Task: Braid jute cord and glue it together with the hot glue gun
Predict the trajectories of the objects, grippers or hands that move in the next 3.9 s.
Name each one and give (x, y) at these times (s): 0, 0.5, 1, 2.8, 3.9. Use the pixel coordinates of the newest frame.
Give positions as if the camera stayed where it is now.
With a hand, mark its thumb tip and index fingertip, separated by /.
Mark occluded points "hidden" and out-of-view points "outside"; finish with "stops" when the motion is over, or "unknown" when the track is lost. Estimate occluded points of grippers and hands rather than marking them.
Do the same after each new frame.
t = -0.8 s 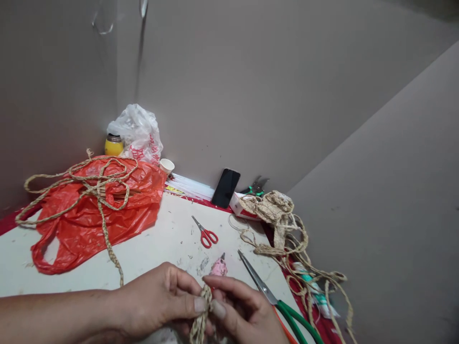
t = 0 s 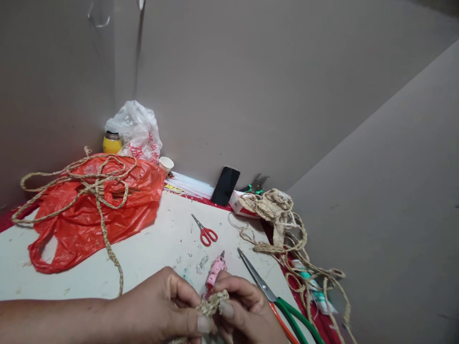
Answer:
braided jute cord: (212, 306) (212, 293) (218, 294) (199, 283) (199, 295)
left hand: (217, 324)/(214, 343) (219, 311)/(215, 329) (209, 301)/(196, 338) (211, 293)/(203, 291) (208, 315)/(198, 296)
right hand: (223, 305)/(219, 290) (224, 287)/(218, 286) (239, 275)/(234, 276) (198, 295)/(199, 293) (197, 316)/(207, 308)

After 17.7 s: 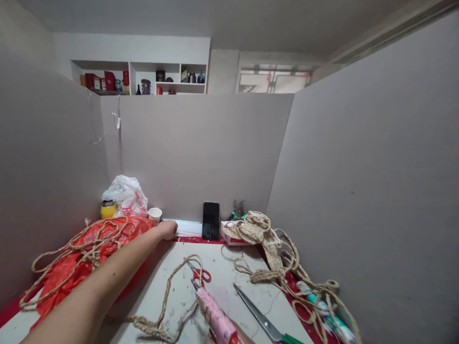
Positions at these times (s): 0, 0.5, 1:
translucent glue stick: hidden (166, 217) outside
left hand: (184, 230)/(182, 226) (183, 219)/(185, 214) outside

